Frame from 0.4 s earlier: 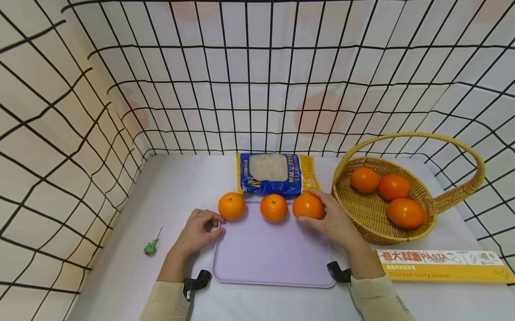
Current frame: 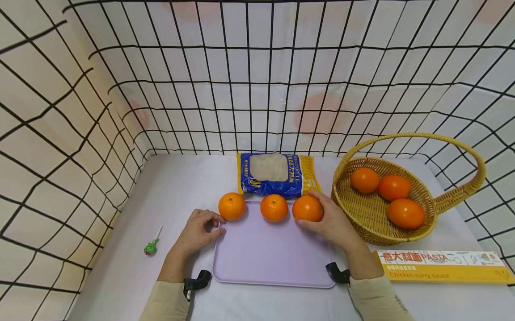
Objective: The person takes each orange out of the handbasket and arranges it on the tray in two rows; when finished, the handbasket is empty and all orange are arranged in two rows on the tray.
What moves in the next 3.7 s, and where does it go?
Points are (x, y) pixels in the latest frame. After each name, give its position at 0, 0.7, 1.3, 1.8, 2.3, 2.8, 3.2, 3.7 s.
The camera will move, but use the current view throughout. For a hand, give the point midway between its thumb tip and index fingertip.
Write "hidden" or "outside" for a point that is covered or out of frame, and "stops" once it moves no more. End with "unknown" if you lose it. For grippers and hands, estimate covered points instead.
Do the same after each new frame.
right hand: (306, 206) (307, 208) (308, 206) (309, 205) (311, 205) (314, 208) (317, 208) (335, 204)

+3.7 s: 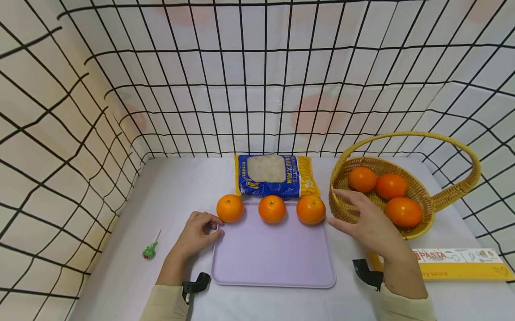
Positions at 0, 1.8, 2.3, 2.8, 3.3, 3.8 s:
right hand: (333, 204) (399, 217) (400, 217) (396, 215) stops

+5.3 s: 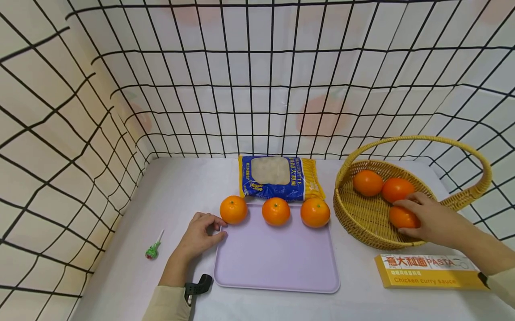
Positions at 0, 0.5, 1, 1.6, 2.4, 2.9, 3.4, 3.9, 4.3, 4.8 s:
orange: (406, 216) (403, 211) (386, 205) (377, 205) (350, 212) (337, 214) (322, 219) (312, 227) (299, 236) (278, 250)
right hand: (397, 218) (395, 211) (382, 205) (374, 206) (346, 215) (339, 215) (327, 222) (316, 230) (302, 239) (282, 252)

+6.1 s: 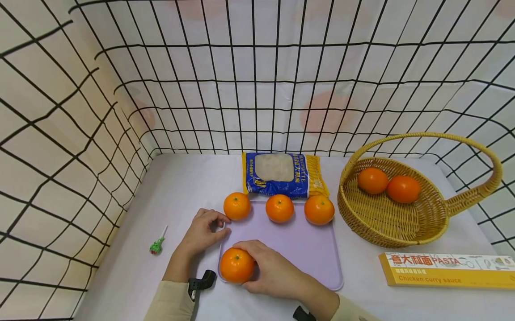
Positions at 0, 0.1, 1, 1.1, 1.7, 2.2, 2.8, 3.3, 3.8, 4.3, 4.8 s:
right hand: (242, 266) (239, 266) (233, 264) (233, 264) (232, 264) (233, 263) (244, 252) (269, 235) (310, 218) (353, 203) (387, 191)

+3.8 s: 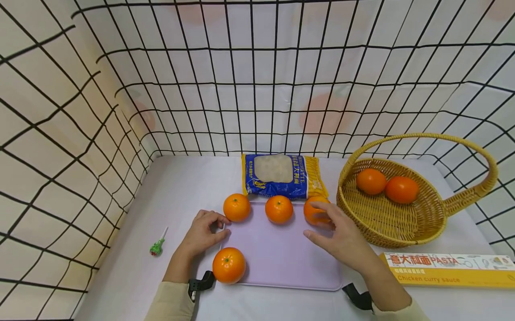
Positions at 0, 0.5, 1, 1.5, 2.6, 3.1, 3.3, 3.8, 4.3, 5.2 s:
right hand: (309, 219) (352, 203) (385, 191) (399, 182) stops

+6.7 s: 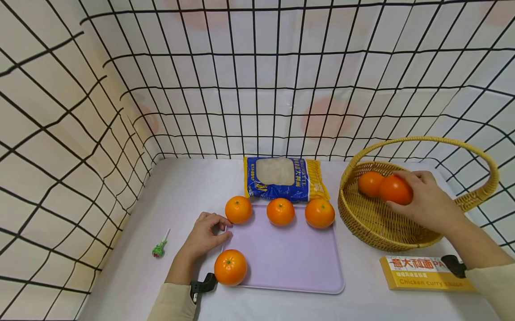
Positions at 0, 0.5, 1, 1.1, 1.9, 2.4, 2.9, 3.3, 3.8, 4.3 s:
orange: (396, 190) (389, 192) (379, 196) (377, 197) (360, 204) (346, 213) (330, 222) (317, 230) (302, 239) (289, 248)
right hand: (392, 187) (386, 190) (378, 195) (377, 197) (357, 203) (342, 212) (326, 223) (314, 231) (299, 240) (287, 251)

